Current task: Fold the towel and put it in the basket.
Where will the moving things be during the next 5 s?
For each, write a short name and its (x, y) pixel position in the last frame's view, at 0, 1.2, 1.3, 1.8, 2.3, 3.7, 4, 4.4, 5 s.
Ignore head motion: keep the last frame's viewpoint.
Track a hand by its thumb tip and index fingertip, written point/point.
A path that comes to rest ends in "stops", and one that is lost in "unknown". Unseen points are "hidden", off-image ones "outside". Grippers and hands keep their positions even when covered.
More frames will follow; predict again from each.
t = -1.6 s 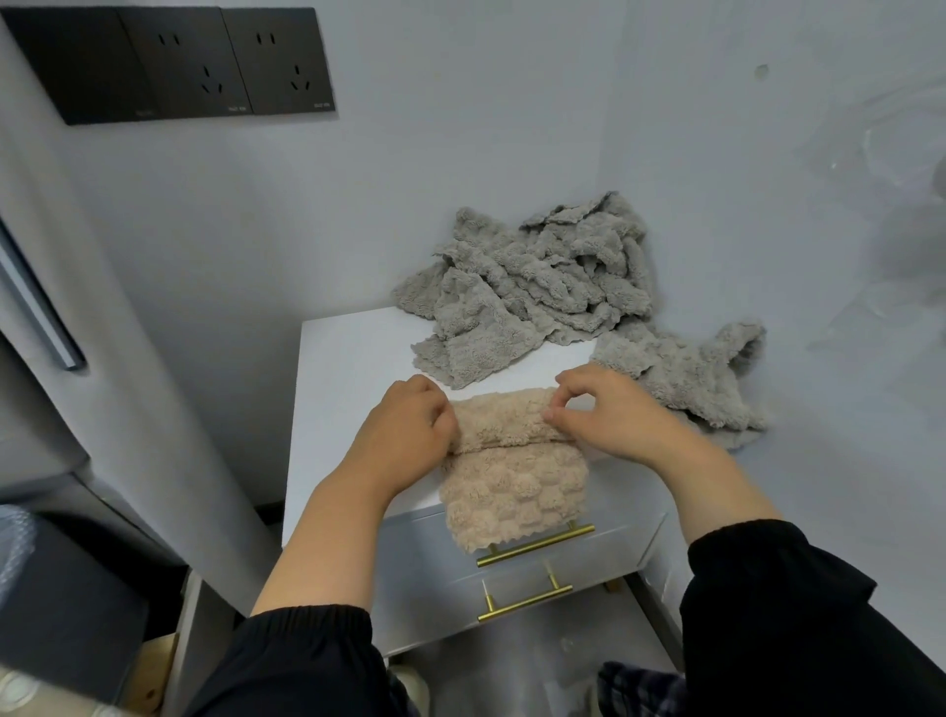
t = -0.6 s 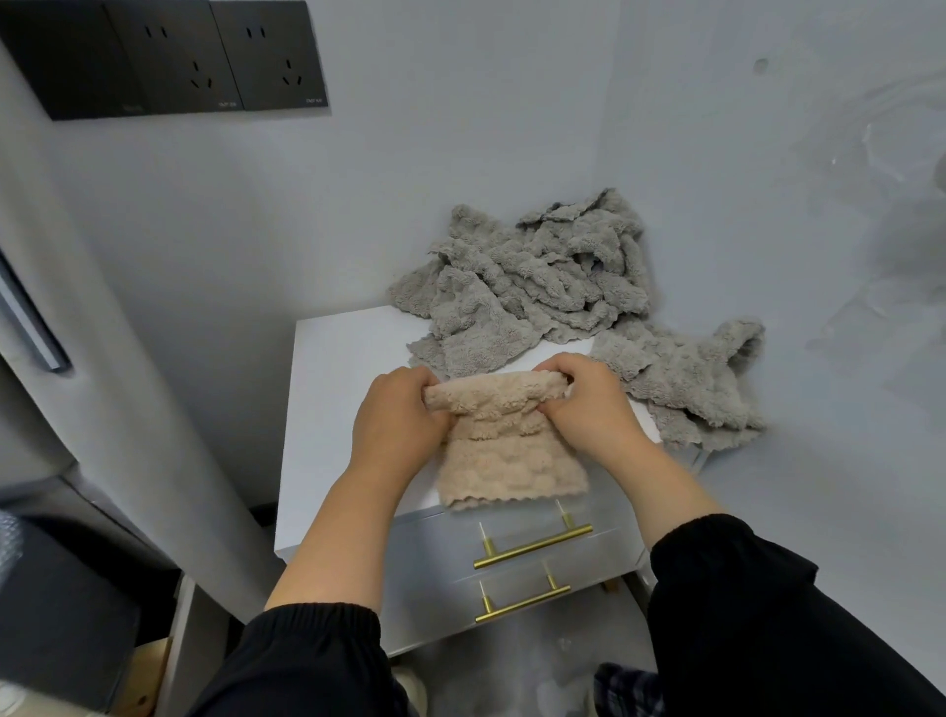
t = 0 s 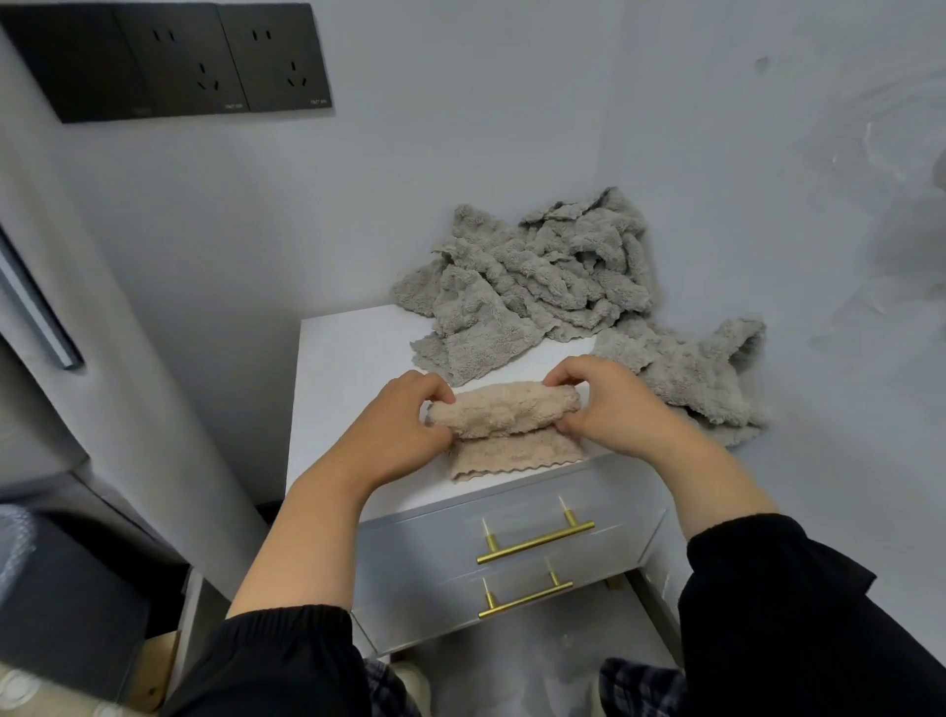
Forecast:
beige towel: (507, 424) (530, 408) (549, 405) outside outside outside outside outside outside
left hand: (441, 425)/(455, 406) (505, 424)/(489, 410) (515, 417)/(501, 403) (773, 523)/(750, 503) outside outside outside outside outside
right hand: (556, 421)/(542, 388) (557, 418)/(551, 391) (559, 412)/(558, 383) (833, 490)/(861, 474) outside outside outside outside outside

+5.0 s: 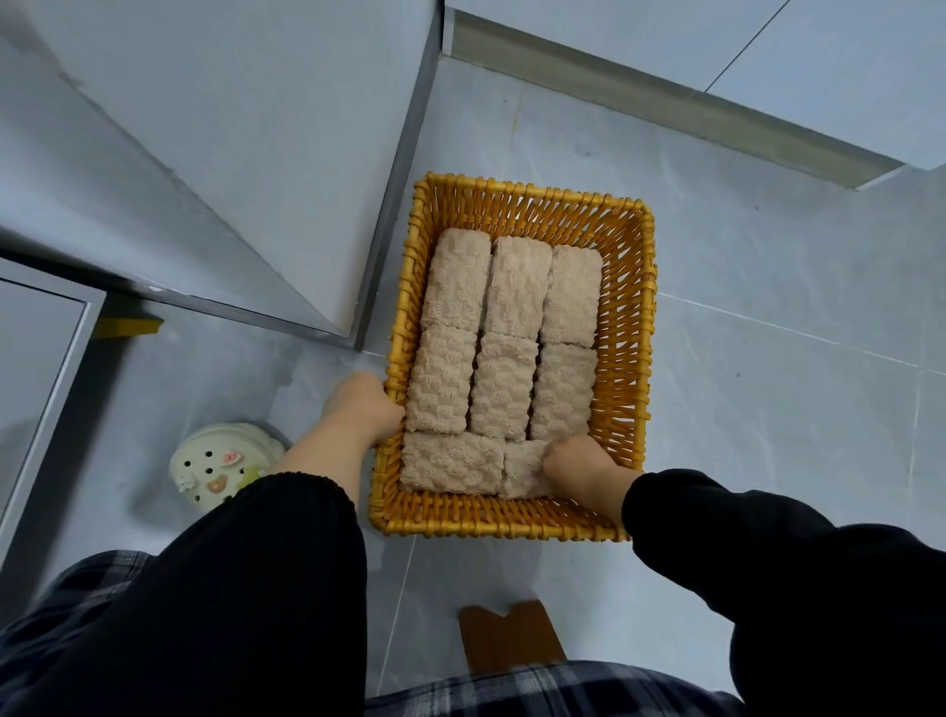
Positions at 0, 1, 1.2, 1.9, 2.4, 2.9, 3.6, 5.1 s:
beige towel: (535, 470) (530, 470) (538, 473) (517, 574) hidden hidden hidden hidden
left hand: (395, 405)/(396, 414) (397, 405)/(396, 415) (401, 397)/(398, 415) (131, 343)/(162, 314) unknown
right hand: (552, 468)/(561, 471) (545, 469)/(547, 467) (544, 445)/(542, 455) (255, 360)/(240, 357) unknown

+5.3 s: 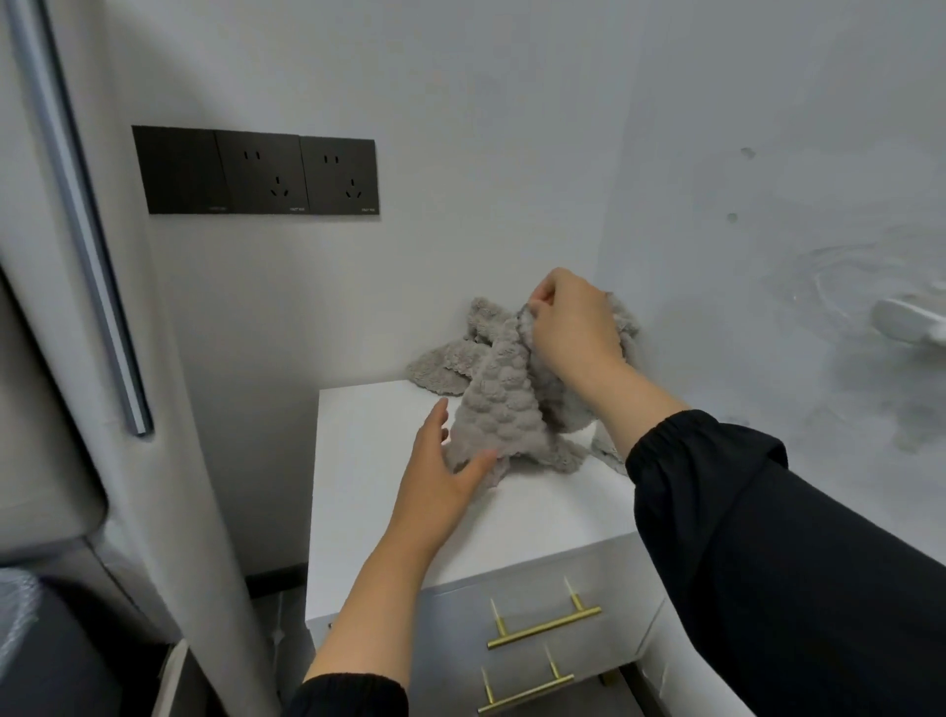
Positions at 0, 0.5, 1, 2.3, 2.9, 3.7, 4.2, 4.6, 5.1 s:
gray towel: (513, 399) (540, 450) (513, 540) (547, 588) (513, 529) (522, 492) (521, 489) (520, 505) (520, 547)
left hand: (491, 443)/(446, 395) (474, 452)/(489, 429) (482, 482)/(481, 477) (414, 470)/(419, 487) (406, 424)/(422, 424) (401, 487)/(414, 468) (457, 497)/(459, 491) (499, 513)/(472, 547) (520, 494)/(494, 436)
right hand: (544, 301)/(530, 305) (525, 360)/(529, 364) (607, 519)/(607, 514) (626, 466)/(648, 487) (611, 435)/(605, 440) (627, 473)/(614, 471) (640, 489)/(623, 494) (622, 493)/(633, 509) (575, 496)/(589, 481)

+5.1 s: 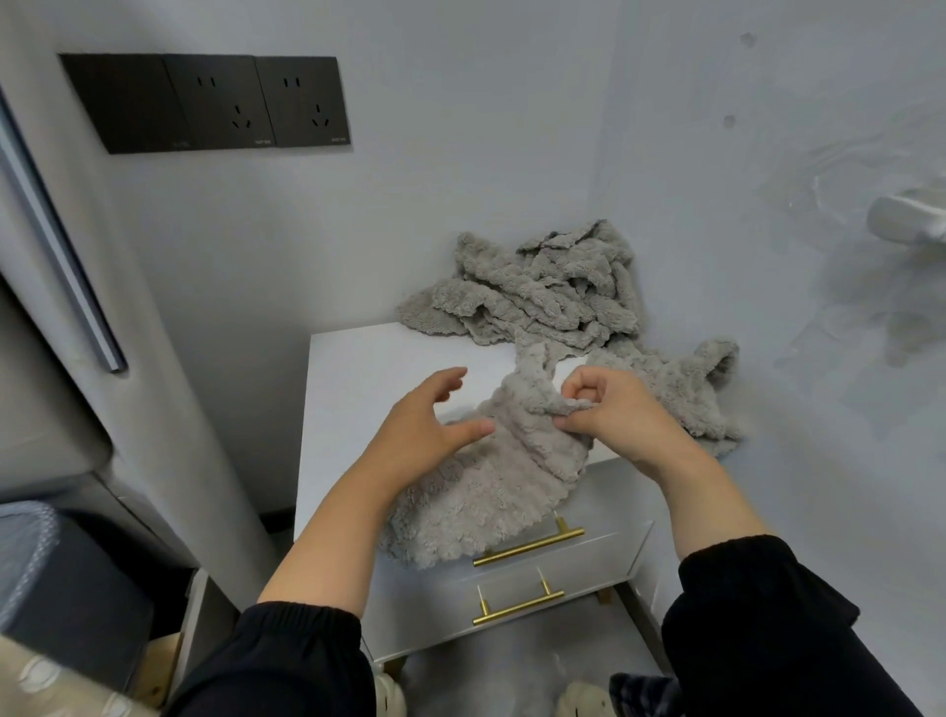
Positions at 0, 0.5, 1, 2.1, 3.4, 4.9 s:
gray towel: (495, 470) (497, 482) (541, 475) (493, 481) (495, 484) (506, 458)
left hand: (494, 421)/(472, 367) (517, 433)/(512, 391) (507, 399)/(512, 394) (438, 402)/(447, 401) (450, 443)/(443, 404) (466, 441)/(454, 422)
right hand: (552, 423)/(563, 406) (558, 435)/(552, 413) (554, 405)/(564, 373) (535, 401)/(529, 398) (529, 446)/(524, 393) (548, 424)/(541, 403)

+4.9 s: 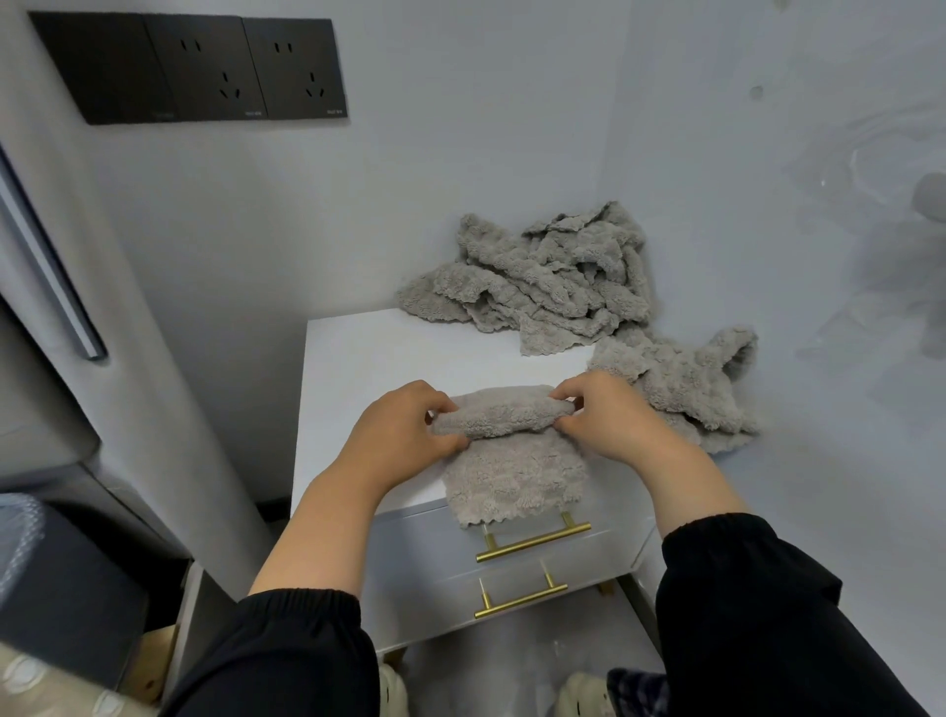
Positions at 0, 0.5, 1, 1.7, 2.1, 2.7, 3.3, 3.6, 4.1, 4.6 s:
gray towel: (511, 451) (509, 450) (509, 447) (501, 420) (507, 436) (510, 439) (647, 464) (903, 625) outside outside
left hand: (469, 434)/(457, 414) (467, 424)/(450, 407) (459, 435)/(467, 415) (444, 437)/(458, 411) (479, 432)/(456, 438) (485, 453)/(474, 421) (643, 484)/(610, 467) (879, 656)/(846, 603) outside outside
right hand: (556, 416)/(547, 394) (536, 414)/(542, 378) (550, 428)/(530, 386) (544, 439)/(534, 400) (535, 420)/(540, 426) (533, 435)/(531, 409) (692, 386)/(701, 420) outside outside outside

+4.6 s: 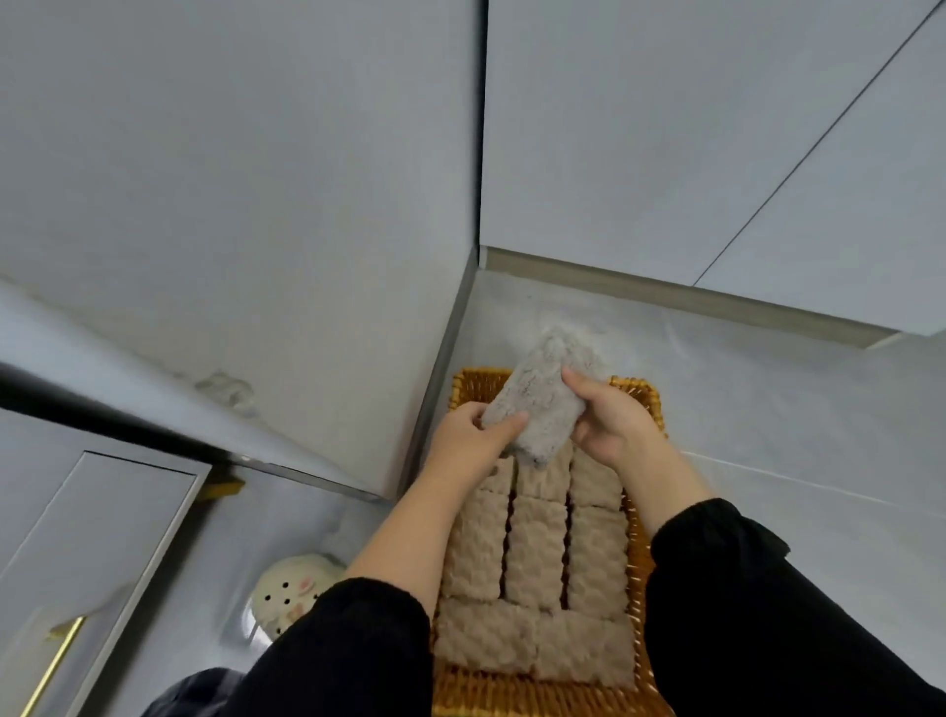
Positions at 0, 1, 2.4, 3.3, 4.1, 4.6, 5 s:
gray towel: (542, 396) (487, 442) (483, 452) hidden hidden hidden hidden
left hand: (528, 409)/(511, 411) (449, 475)/(447, 480) (444, 494)/(432, 469) unknown
right hand: (555, 372)/(545, 367) (495, 413)/(510, 414) (485, 434)/(506, 391) unknown

